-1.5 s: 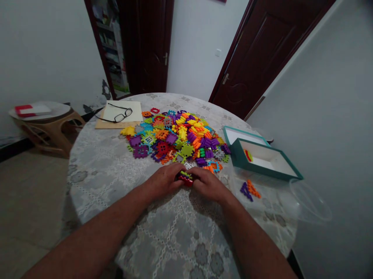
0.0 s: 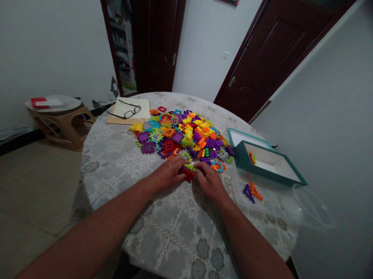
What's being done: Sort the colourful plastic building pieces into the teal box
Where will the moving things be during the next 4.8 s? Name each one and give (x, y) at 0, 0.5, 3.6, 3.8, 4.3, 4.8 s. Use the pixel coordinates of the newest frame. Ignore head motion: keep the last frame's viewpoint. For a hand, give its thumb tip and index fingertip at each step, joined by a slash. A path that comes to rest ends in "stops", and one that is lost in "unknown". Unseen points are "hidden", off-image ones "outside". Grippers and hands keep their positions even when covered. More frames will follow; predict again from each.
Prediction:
stack of red and green plastic pieces: (188, 171) (189, 170) (259, 160) stops
stack of purple, green and white plastic pieces: hidden hidden (186, 158) (189, 160) (195, 167) (194, 169)
left hand: (185, 176)/(191, 166) (185, 174)/(194, 164) (180, 164)/(184, 153) (184, 167)/(187, 161) (190, 173)/(195, 170) (188, 169)/(193, 162)
right hand: (197, 170)/(192, 168) (197, 172)/(190, 167) (267, 150)/(264, 147) (245, 152)/(239, 145) (198, 176)/(197, 161) (195, 180)/(196, 167)

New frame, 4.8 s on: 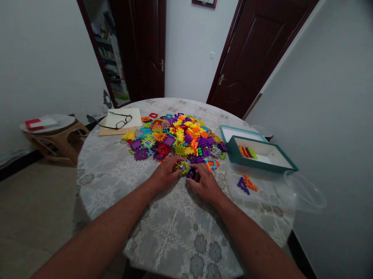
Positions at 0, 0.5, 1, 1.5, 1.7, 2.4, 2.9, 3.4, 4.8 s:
stack of purple, green and white plastic pieces: (187, 169) (189, 173) (190, 174) (190, 175) (192, 177) (192, 173) (190, 171) (185, 168) (185, 170)
left hand: (181, 170)/(185, 163) (183, 171)/(186, 164) (185, 175)/(192, 167) (187, 177)/(190, 172) (184, 171)/(188, 165) (184, 173)/(188, 169) (185, 176)/(189, 167) (179, 174)/(185, 169) (180, 174)/(188, 165)
right hand: (189, 180)/(189, 167) (188, 180)/(190, 168) (187, 180)/(187, 166) (190, 178)/(187, 174) (195, 178)/(193, 179) (195, 175)/(193, 173) (191, 174)/(190, 170) (196, 172)/(190, 163) (195, 174)/(187, 168)

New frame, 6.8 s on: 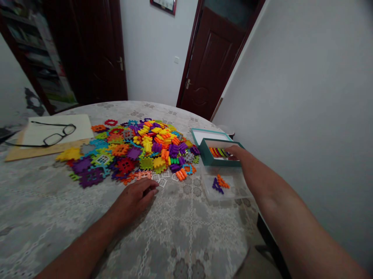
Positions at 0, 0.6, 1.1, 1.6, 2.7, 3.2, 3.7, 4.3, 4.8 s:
bunch of blue and purple plastic pieces: hidden (85, 177) (87, 169) (122, 174) (157, 196) (158, 191) (158, 195) (146, 201) (145, 191)
lime green toothed plastic piece: hidden hidden hidden hidden (162, 176) (167, 179) (169, 176) (166, 180) (169, 182)
left hand: (157, 189)/(159, 188) (151, 187)/(157, 186) (99, 173)/(79, 155) (122, 173)/(112, 158) (161, 184)/(163, 179) (159, 183)/(160, 172) (161, 188)/(163, 180) (160, 185)/(163, 181) (152, 171)/(156, 176)

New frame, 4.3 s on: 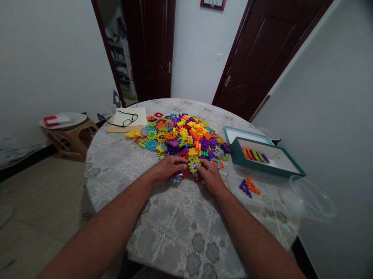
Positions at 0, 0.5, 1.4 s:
bunch of blue and purple plastic pieces: (177, 176) (177, 168) (179, 164)
left hand: (189, 167)/(191, 165) (184, 154)/(186, 159) (179, 146)/(188, 153)

